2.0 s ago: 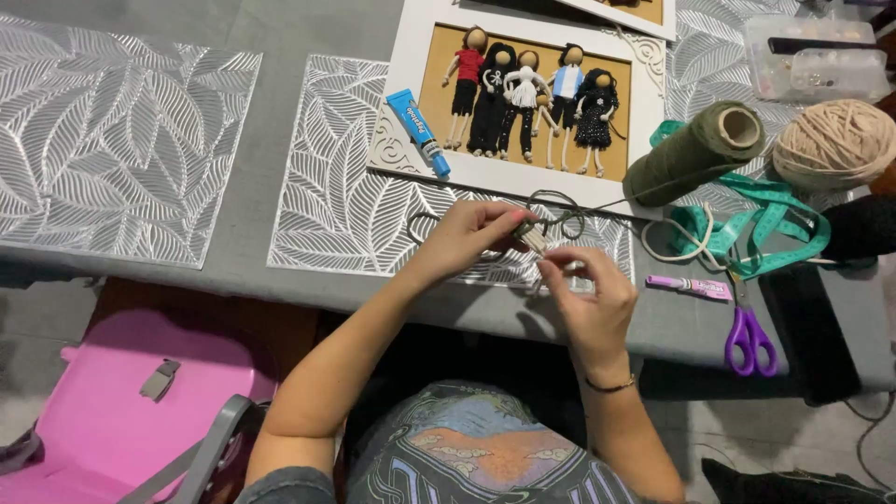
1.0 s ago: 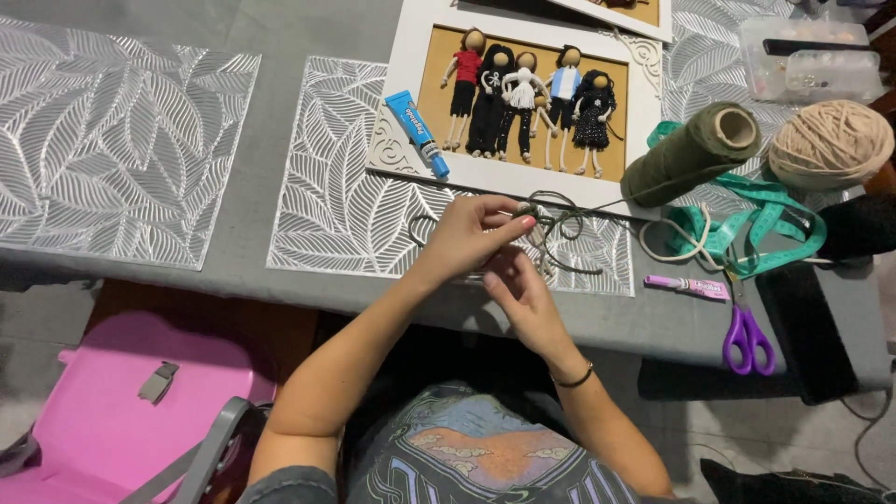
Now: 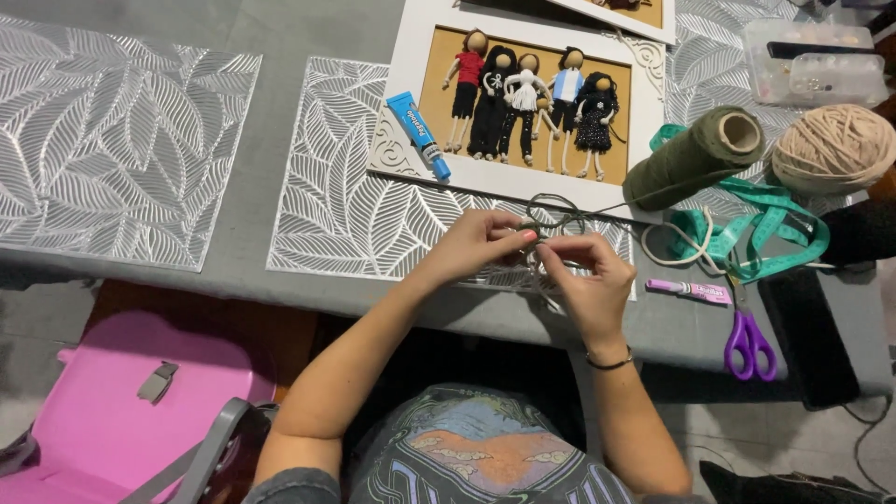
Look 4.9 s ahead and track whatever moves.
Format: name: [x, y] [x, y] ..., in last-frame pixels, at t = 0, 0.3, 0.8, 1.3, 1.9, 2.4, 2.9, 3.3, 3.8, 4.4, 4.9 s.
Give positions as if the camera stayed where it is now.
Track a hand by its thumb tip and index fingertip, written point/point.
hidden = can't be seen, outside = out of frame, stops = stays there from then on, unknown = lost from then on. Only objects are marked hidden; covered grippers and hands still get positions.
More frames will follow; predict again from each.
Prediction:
small beige cord doll with green knotted torso: [531, 232] [528, 239] [525, 232] [531, 229] [541, 236] [544, 246] [556, 233] [549, 234] [556, 228] [526, 249] [501, 243]
left hand: [532, 238]/[536, 231] [536, 262]/[537, 230] [526, 250]/[525, 237] [530, 243]/[531, 228] [540, 261]/[533, 239] [543, 261]/[531, 245] [538, 240]/[531, 226] [530, 245]/[525, 240] [449, 218]/[432, 218] [524, 249]/[517, 239] [489, 256]/[493, 216]
right hand: [539, 247]/[549, 245] [545, 253]/[549, 248] [553, 242]/[547, 228] [541, 259]/[542, 253] [548, 246]/[550, 233] [535, 261]/[536, 240] [552, 243]/[546, 237] [539, 244]/[540, 237] [547, 238]/[549, 234] [532, 270]/[521, 253] [532, 263]/[538, 240]

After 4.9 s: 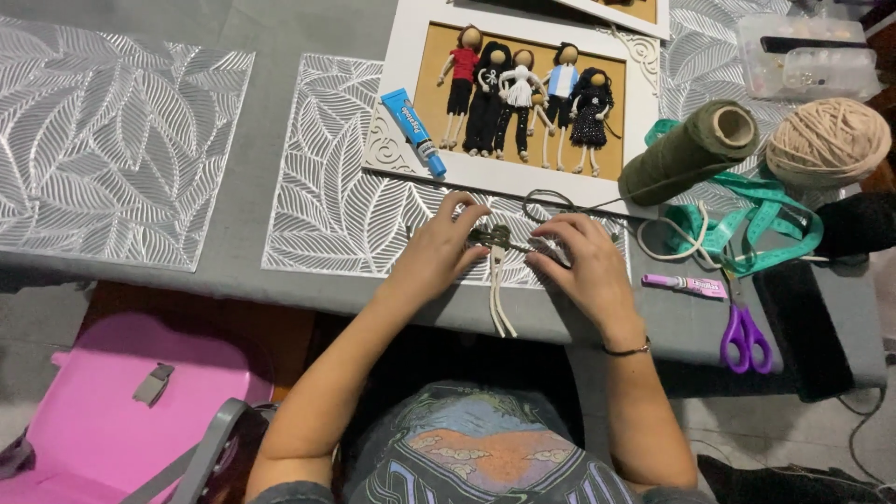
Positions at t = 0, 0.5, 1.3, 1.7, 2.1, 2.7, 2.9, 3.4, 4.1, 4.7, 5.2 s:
small beige cord doll with green knotted torso: [498, 238] [501, 234] [502, 236] [500, 236] [502, 235] [500, 234] [501, 232] [502, 231] [506, 231] [534, 224] [531, 244]
left hand: [487, 251]/[490, 211] [481, 239]/[484, 243] [484, 242]/[475, 239] [486, 250]/[490, 234] [488, 242]/[495, 232] [486, 231]/[489, 226] [490, 236]/[489, 232] [486, 231]/[478, 230] [497, 238]/[490, 234] [523, 239]/[519, 225] [528, 261]/[532, 257]
right hand: [529, 258]/[535, 235] [518, 246]/[509, 234] [521, 248]/[522, 239] [514, 245]/[514, 239] [515, 243]/[515, 238] [524, 241]/[513, 233] [528, 240]/[512, 233] [528, 242]/[518, 224] [530, 240]/[522, 232] [536, 238]/[552, 208] [536, 251]/[537, 235]

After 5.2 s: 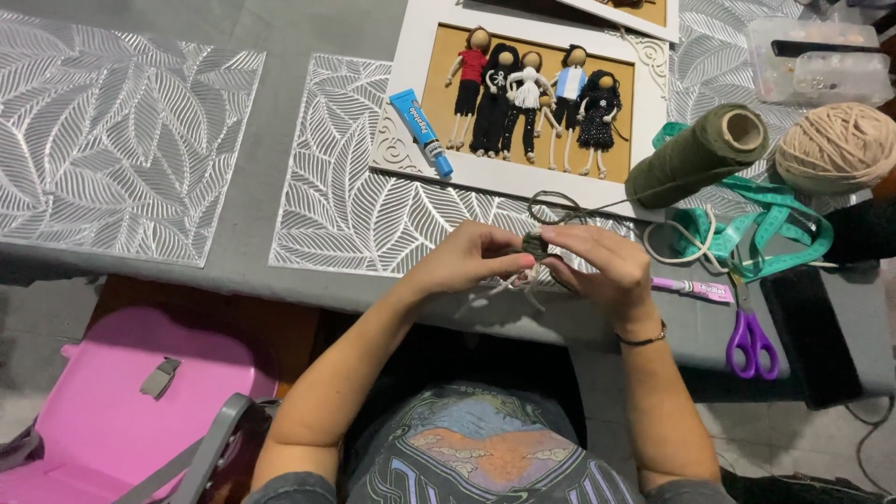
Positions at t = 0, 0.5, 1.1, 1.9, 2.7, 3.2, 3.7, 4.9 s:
small beige cord doll with green knotted torso: [535, 246] [538, 261] [552, 273] [530, 250] [517, 223] [525, 224] [533, 228] [536, 224]
left hand: [532, 263]/[536, 259] [544, 289]/[550, 241] [545, 297]/[562, 244] [514, 258]/[534, 239] [524, 233]/[518, 227] [530, 237]/[527, 230] [529, 245]/[520, 239] [528, 230]/[511, 228]
right hand: [540, 253]/[541, 237] [538, 272]/[537, 249] [548, 282]/[545, 263] [548, 256]/[552, 246] [560, 267]/[558, 262] [522, 262]/[534, 248] [533, 242]/[548, 234] [536, 239]/[554, 228]

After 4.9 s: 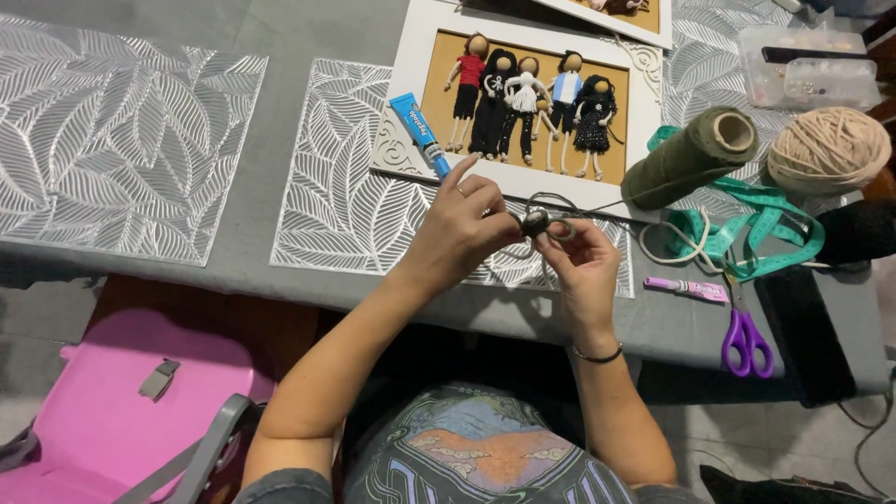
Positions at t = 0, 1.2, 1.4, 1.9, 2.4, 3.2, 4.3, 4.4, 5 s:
small beige cord doll with green knotted torso: [535, 224] [515, 227] [510, 225] [513, 229] [521, 249] [503, 242] stops
left hand: [527, 229]/[511, 227] [521, 239]/[519, 235] [515, 235]/[508, 235] [517, 242]/[507, 236] [520, 263]/[509, 272] [483, 248]/[497, 242] [480, 243]/[477, 242] [484, 241]/[484, 239] [477, 245]/[492, 236]
right hand: [535, 238]/[553, 228] [535, 233]/[541, 230] [525, 242]/[542, 231] [524, 243]/[526, 233] [611, 235]/[597, 276] [531, 249]/[516, 241] [543, 249]/[515, 245] stops

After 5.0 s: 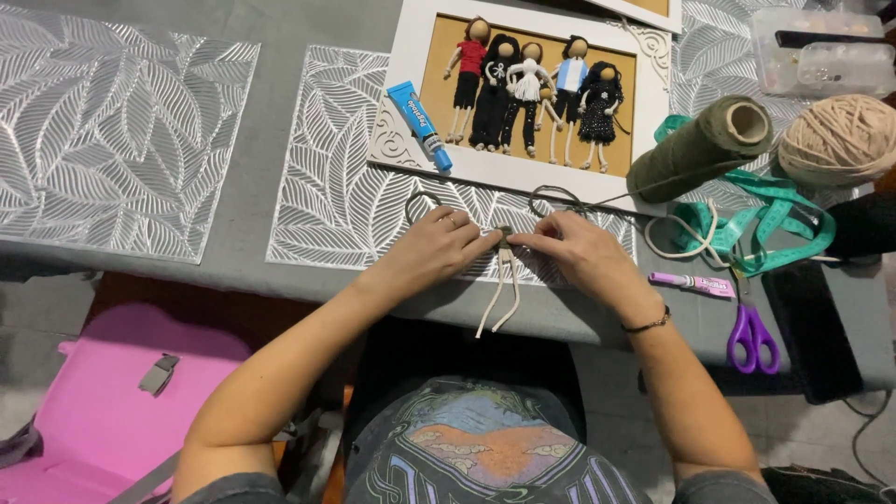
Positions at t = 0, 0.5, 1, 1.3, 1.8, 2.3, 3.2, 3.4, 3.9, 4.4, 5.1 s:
left hand: [479, 242]/[494, 233] [487, 251]/[504, 245] [498, 248]/[506, 233] [497, 249]/[502, 235] [501, 251]/[507, 243] [491, 244]/[497, 239] [487, 238]/[486, 232] [487, 244]/[486, 231] [504, 247]/[502, 241] [486, 246]/[484, 229] [498, 244]/[501, 228]
right hand: [547, 245]/[520, 241] [526, 268]/[517, 255] [515, 244]/[510, 236] [513, 248]/[511, 237] [516, 247]/[512, 240] [510, 248]/[509, 240] [521, 249]/[505, 248] [527, 245]/[518, 230] [516, 251]/[521, 246] [522, 254]/[529, 249] [508, 250]/[518, 245]

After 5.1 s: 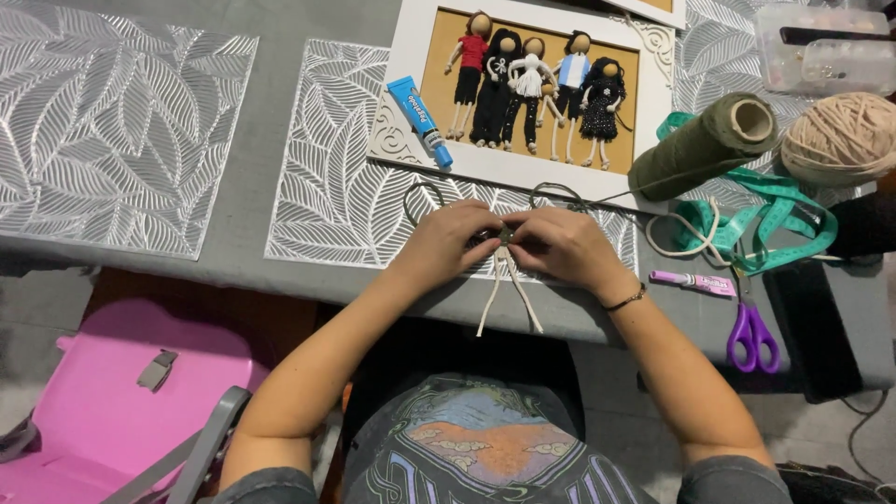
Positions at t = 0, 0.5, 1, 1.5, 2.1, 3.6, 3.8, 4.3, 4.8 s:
small beige cord doll with green knotted torso: [504, 237] [514, 229] [517, 232] [531, 199] [516, 200] [528, 204] [530, 208] [540, 215] [535, 224]
left hand: [498, 241]/[501, 226] [503, 229]/[502, 193] [524, 252]/[526, 237] [534, 214]/[544, 196] [518, 210]/[526, 201] [530, 226]/[528, 211] [532, 232]/[529, 221] [535, 242]/[527, 224] [527, 242]/[530, 215]
right hand: [508, 248]/[518, 243] [524, 241]/[527, 240] [531, 238]/[533, 236] [477, 272]/[485, 243] [525, 245]/[520, 240] [540, 242]/[538, 233] [541, 237]/[543, 229] [539, 231]/[541, 221] [527, 242]/[532, 230]

